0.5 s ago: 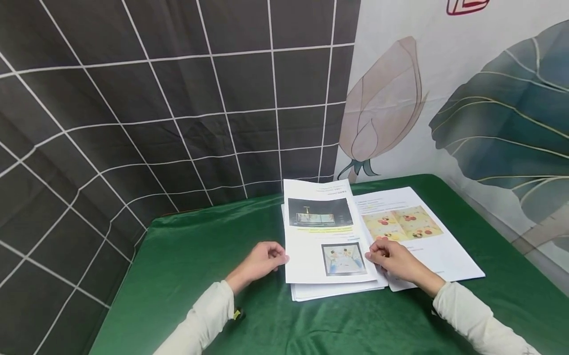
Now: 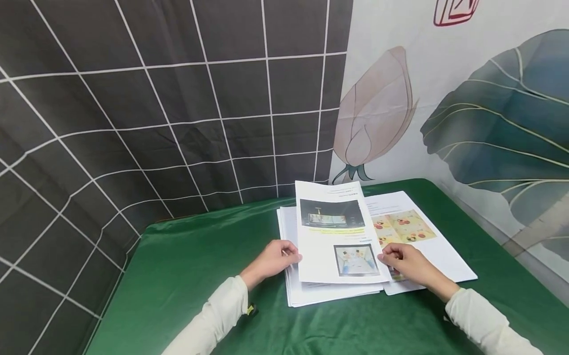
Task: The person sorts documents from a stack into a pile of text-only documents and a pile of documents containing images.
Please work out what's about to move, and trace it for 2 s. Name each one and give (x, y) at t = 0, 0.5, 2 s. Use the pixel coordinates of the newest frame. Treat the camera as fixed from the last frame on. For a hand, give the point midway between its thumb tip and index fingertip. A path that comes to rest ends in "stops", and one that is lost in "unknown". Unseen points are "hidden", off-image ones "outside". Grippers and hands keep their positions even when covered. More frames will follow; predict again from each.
printed sheet with two photos and yellow highlighted text: (337, 233) (355, 228) (401, 231)
left hand: (303, 259) (323, 257) (374, 264)
right hand: (384, 260) (406, 250) (459, 246)

